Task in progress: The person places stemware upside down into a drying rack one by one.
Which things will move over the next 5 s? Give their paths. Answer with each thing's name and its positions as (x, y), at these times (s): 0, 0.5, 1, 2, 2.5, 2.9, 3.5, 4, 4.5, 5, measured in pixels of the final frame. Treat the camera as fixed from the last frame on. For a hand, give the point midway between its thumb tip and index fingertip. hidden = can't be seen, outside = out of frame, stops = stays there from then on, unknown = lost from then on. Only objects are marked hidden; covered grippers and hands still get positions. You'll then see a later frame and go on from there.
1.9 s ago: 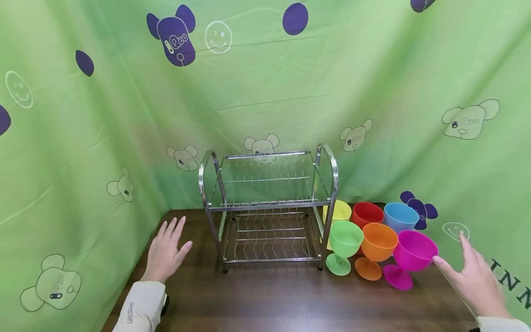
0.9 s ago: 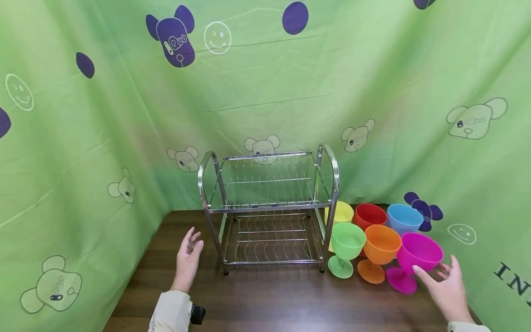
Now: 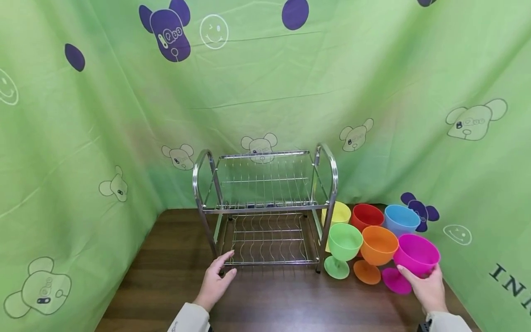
magenta plastic goblet: (413, 259) (414, 259) (425, 265) (385, 267) (350, 273) (326, 282) (312, 284) (307, 285) (307, 284) (302, 271)
left hand: (248, 260) (261, 267) (272, 273) (283, 273) (294, 273) (304, 279) (315, 286) (319, 289) (318, 289) (307, 278)
right hand: (427, 259) (428, 259) (436, 264) (403, 271) (369, 277) (343, 285) (327, 287) (320, 285) (320, 285) (325, 276)

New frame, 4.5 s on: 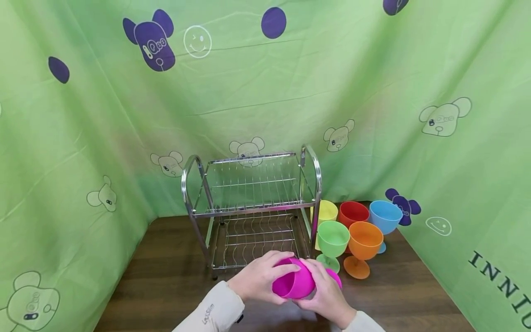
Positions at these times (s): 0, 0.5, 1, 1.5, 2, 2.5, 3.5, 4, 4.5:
magenta plastic goblet: (297, 279) (291, 267) (290, 252) (295, 247) (300, 249) (304, 250) (306, 226) (298, 200) (293, 174)
left hand: (307, 284) (296, 274) (287, 263) (290, 258) (296, 261) (298, 261) (216, 238) (203, 226) (211, 221)
right hand: (310, 280) (314, 271) (321, 265) (325, 246) (323, 246) (322, 242) (324, 220) (317, 194) (310, 168)

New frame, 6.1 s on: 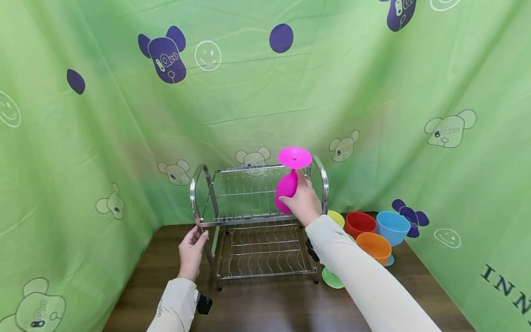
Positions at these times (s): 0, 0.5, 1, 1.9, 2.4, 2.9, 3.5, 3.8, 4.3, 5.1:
left hand: (219, 229) (217, 229) (218, 229) (218, 230) (213, 231) (233, 240) (266, 264) (287, 278) (308, 290) (311, 286)
right hand: (301, 183) (300, 186) (300, 186) (302, 187) (298, 188) (298, 233) (335, 268) (353, 275) (380, 280) (388, 253)

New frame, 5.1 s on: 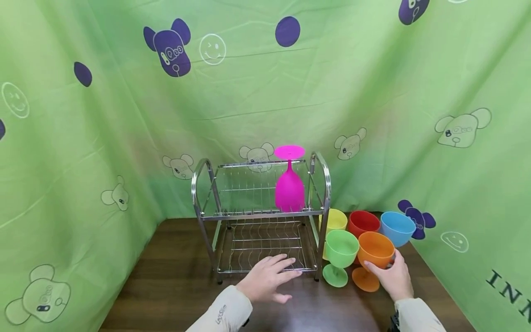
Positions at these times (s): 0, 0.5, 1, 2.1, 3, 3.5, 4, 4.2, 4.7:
orange plastic goblet: (374, 255) (375, 254) (372, 256) (317, 262) (306, 256) (306, 252) (314, 254) (317, 253) (310, 249)
left hand: (310, 284) (310, 280) (327, 275) (327, 257) (306, 257) (303, 264) (309, 269) (308, 266) (302, 261)
right hand: (390, 254) (393, 252) (388, 254) (329, 261) (331, 263) (335, 254) (335, 247) (335, 246) (326, 242)

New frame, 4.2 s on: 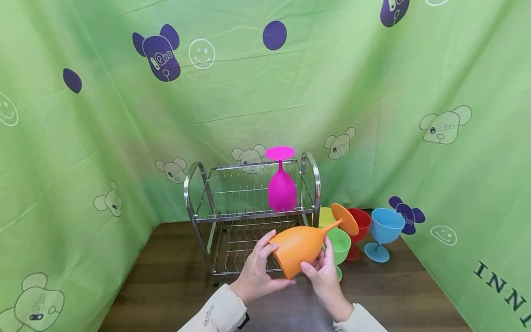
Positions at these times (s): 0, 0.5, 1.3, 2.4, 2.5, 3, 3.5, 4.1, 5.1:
orange plastic goblet: (303, 247) (300, 244) (290, 227) (269, 186) (263, 185) (255, 182) (251, 182) (247, 184) (246, 188)
left hand: (300, 263) (295, 259) (241, 227) (215, 226) stops
right hand: (326, 243) (318, 239) (309, 222) (282, 183) (277, 182) (271, 177) (265, 178) (260, 181) (260, 186)

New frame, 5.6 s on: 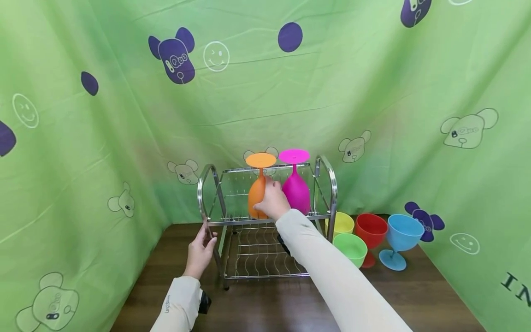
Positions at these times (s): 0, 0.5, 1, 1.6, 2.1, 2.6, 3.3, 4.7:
left hand: (225, 230) (226, 230) (226, 230) (222, 232) (223, 235) (258, 253) (289, 266) (333, 277)
right hand: (273, 190) (273, 191) (273, 190) (276, 188) (279, 208) (295, 237) (349, 266) (363, 255)

